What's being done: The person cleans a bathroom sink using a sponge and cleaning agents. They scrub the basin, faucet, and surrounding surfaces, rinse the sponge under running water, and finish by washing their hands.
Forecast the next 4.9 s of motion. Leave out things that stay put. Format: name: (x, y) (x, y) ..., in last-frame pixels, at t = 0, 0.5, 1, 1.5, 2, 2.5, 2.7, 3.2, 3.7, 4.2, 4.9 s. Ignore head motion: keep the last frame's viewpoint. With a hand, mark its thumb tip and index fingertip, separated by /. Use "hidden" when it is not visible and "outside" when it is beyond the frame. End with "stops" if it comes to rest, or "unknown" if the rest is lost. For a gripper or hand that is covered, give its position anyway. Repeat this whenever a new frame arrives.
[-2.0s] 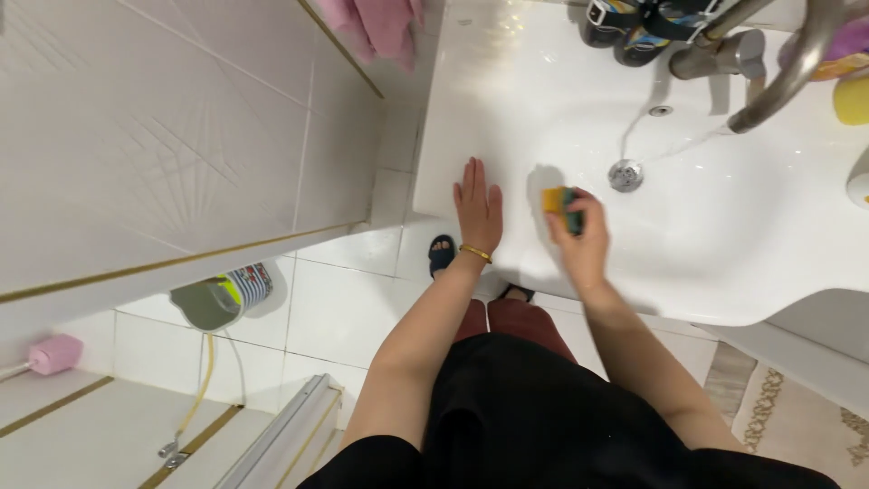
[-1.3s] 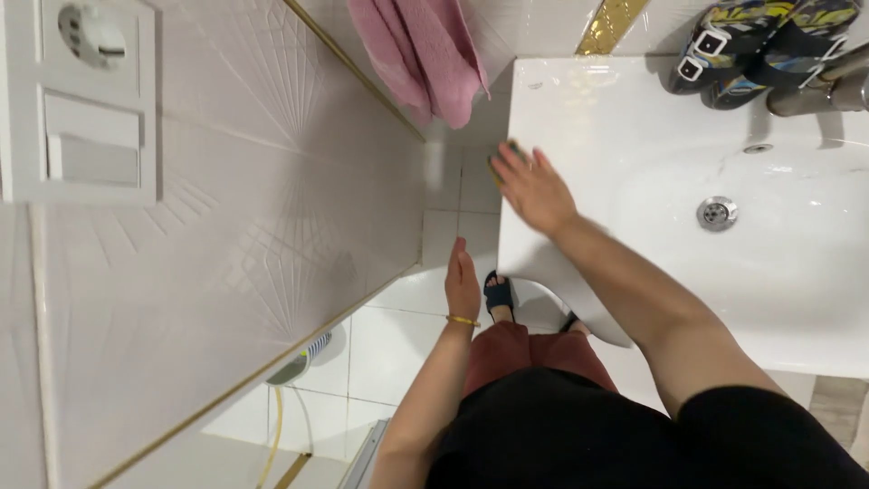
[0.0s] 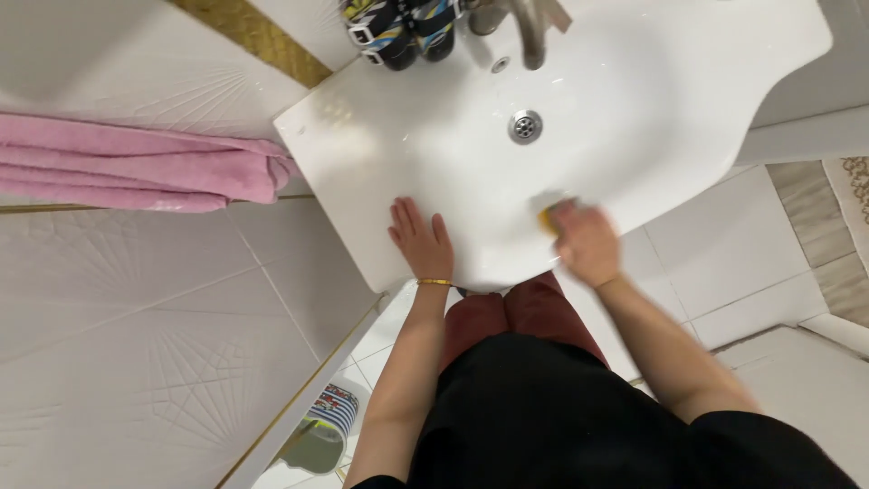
yellow and green sponge: (557, 216) (615, 181) (619, 183) (583, 223) (551, 259) (522, 291) (547, 272) (589, 209) hidden hidden (606, 172)
left hand: (439, 218)/(409, 199) (437, 219)/(404, 202) (440, 215)/(409, 200) (449, 212)/(414, 197) (455, 208)/(419, 194) (457, 207)/(419, 194) (456, 207)/(420, 195) (457, 211)/(421, 198) (463, 209)/(424, 195) stops
right hand: (557, 243)/(551, 215) (614, 199)/(606, 179) (627, 205)/(615, 182) (711, 146)/(697, 126) (553, 225)/(539, 213) (523, 276)/(514, 272) (552, 272)/(542, 259) (577, 224)/(566, 213) (685, 158)/(676, 146) (531, 246)/(511, 242) (620, 185)/(622, 121)

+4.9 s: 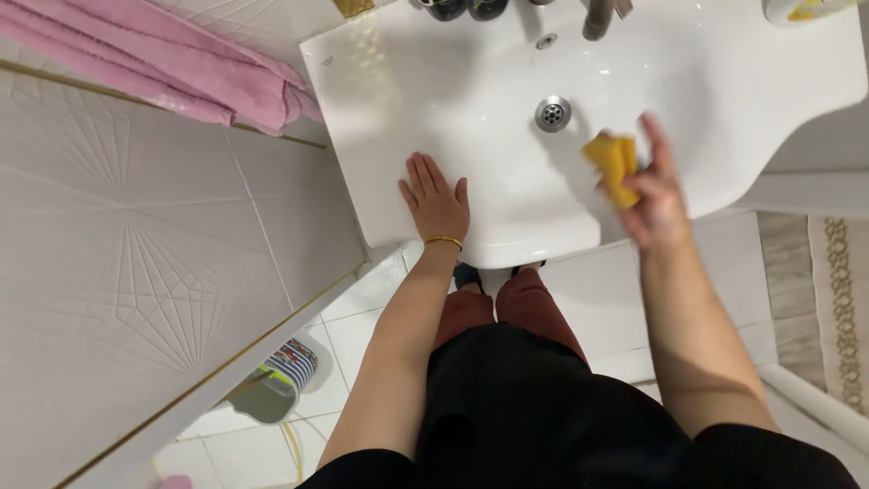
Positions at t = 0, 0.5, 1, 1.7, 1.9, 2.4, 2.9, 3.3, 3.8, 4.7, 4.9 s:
yellow and green sponge: (614, 167) outside outside (569, 52) (567, 73) (611, 48) (568, 66) (563, 71) hidden hidden (614, 22)
metal faucet lever handle: (623, 8) (623, 8) (623, 8) (623, 8) (623, 8) (623, 8) (623, 8) (623, 8) (623, 8) outside (603, 19)
right hand: (625, 182)/(642, 117) (586, 23)/outside (608, 2)/outside (576, 46)/(561, 16) (585, 19)/(579, 50) outside (585, 58)/(557, 40) (565, 37)/(567, 31) (585, 44)/(575, 63) outside (620, 31)/outside

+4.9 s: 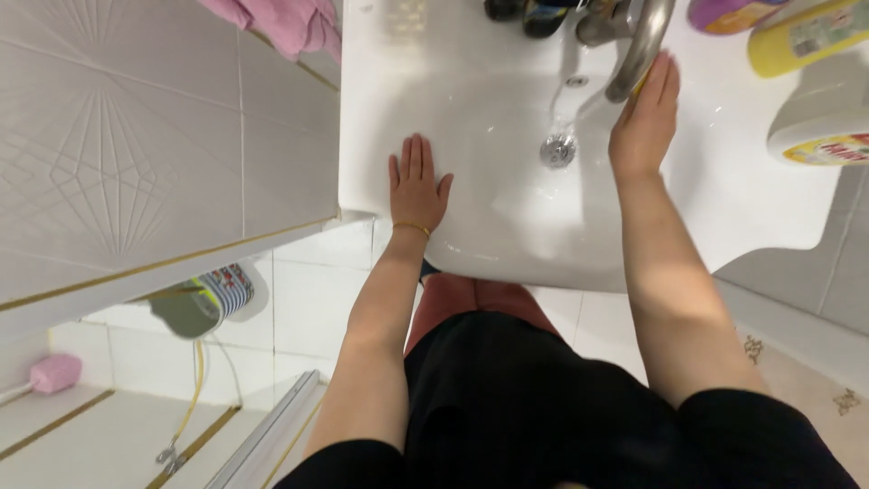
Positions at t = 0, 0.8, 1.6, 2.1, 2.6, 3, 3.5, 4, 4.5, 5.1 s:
yellow and green sponge: (639, 84) hidden hidden (565, 187) (594, 196) (581, 183) (664, 186) (793, 195) (782, 197) (782, 197)
metal faucet lever handle: (625, 16) (625, 16) (636, 57) (646, 60) stops
left hand: (450, 175)/(423, 139) (449, 175)/(422, 142) (449, 175)/(421, 141) (452, 175)/(428, 142) (452, 174)/(427, 139) (454, 174)/(429, 140) (453, 174)/(429, 140) (454, 172)/(427, 138) (499, 176)/(488, 151) (582, 257)/(565, 232)
right hand: (642, 95)/(664, 51) (683, 93)/(654, 142) (640, 90)/(630, 134) (574, 168)/(573, 178) (597, 194)/(593, 185) (587, 198)/(580, 181) (649, 191)/(661, 169) (758, 192)/(828, 186) (584, 182)/(585, 167) (531, 173)/(501, 190)

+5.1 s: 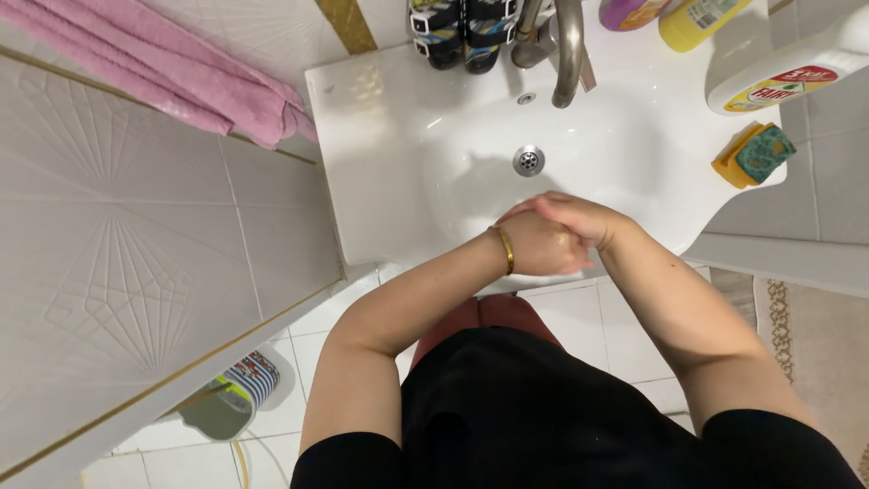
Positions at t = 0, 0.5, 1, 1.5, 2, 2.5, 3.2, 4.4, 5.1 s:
metal faucet lever handle: (585, 68) (585, 68) (585, 68) (585, 68) (585, 68) (583, 50) (567, 36) (577, 63) (581, 59)
left hand: (597, 257)/(573, 239) (602, 181)/(575, 189) (586, 171)/(569, 183) (535, 157)/(549, 147) (532, 174)/(548, 169) (551, 160)/(523, 134) (558, 123)/(526, 104) (564, 103)/(553, 96) (547, 145)/(546, 151)
right hand: (529, 197)/(505, 217) (582, 136)/(527, 160) (550, 152)/(523, 161) (526, 169)/(527, 161) (507, 192)/(527, 170) (576, 114)/(595, 57) (599, 79)/(575, 31) (571, 126)/(555, 123) (570, 134)/(590, 81)

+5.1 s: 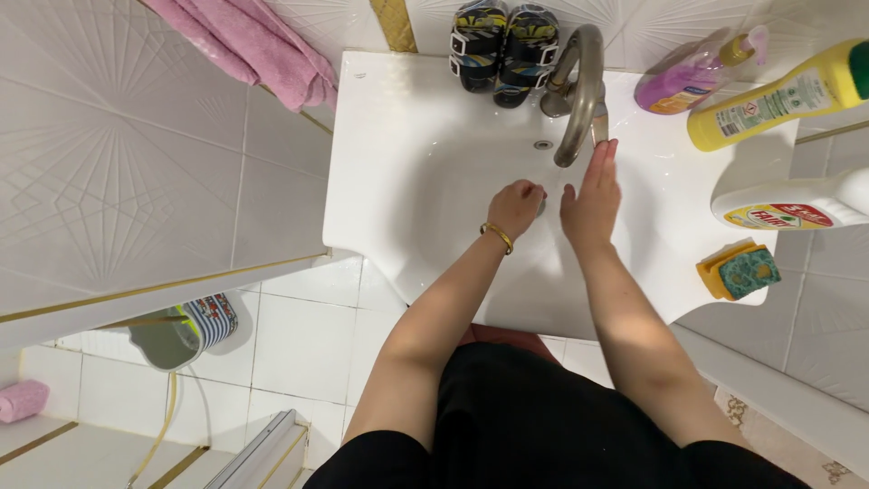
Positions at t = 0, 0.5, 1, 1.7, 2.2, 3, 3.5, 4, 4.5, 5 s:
left hand: (543, 192)/(542, 197) (557, 242)/(553, 234) (573, 260)/(561, 243) (550, 194)/(536, 208) (503, 230)/(500, 187) (480, 247)/(465, 229) (482, 243)/(473, 241) (460, 251)/(463, 232) (427, 243)/(425, 223) (435, 252)/(431, 236)
right hand: (569, 189)/(600, 145) (516, 216)/(502, 217) (517, 224)/(501, 226) (507, 194)/(501, 182) (559, 210)/(556, 193) (544, 251)/(544, 237) (540, 253)/(545, 241) (539, 254)/(545, 243) (550, 274)/(565, 265) (555, 278)/(566, 273)

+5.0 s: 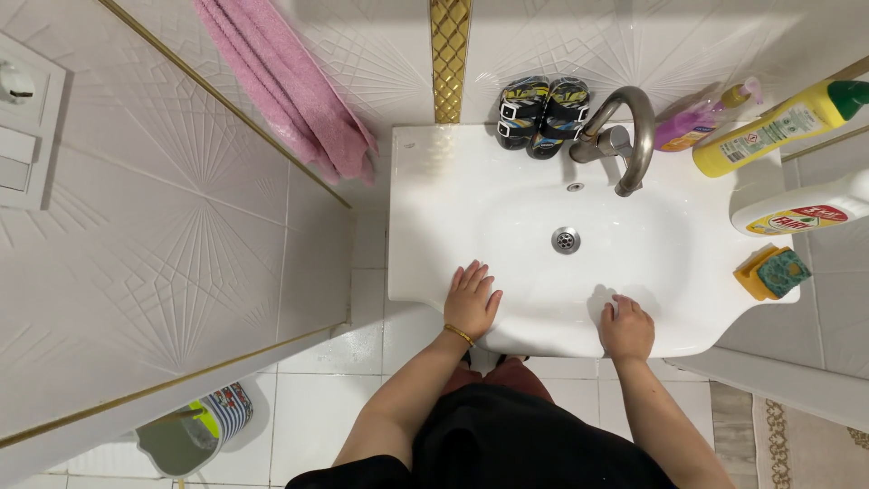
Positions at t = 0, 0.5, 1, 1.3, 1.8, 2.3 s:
left hand: (503, 293)/(493, 279) (503, 291)/(492, 281) (501, 291)/(491, 291) (506, 288)/(480, 304) (497, 283)/(495, 276) (504, 352)/(506, 345)
right hand: (608, 305)/(616, 301) (610, 307)/(614, 302) (604, 294)/(611, 288) (637, 259)/(651, 304) (555, 284)/(558, 271) (553, 335)/(556, 324)

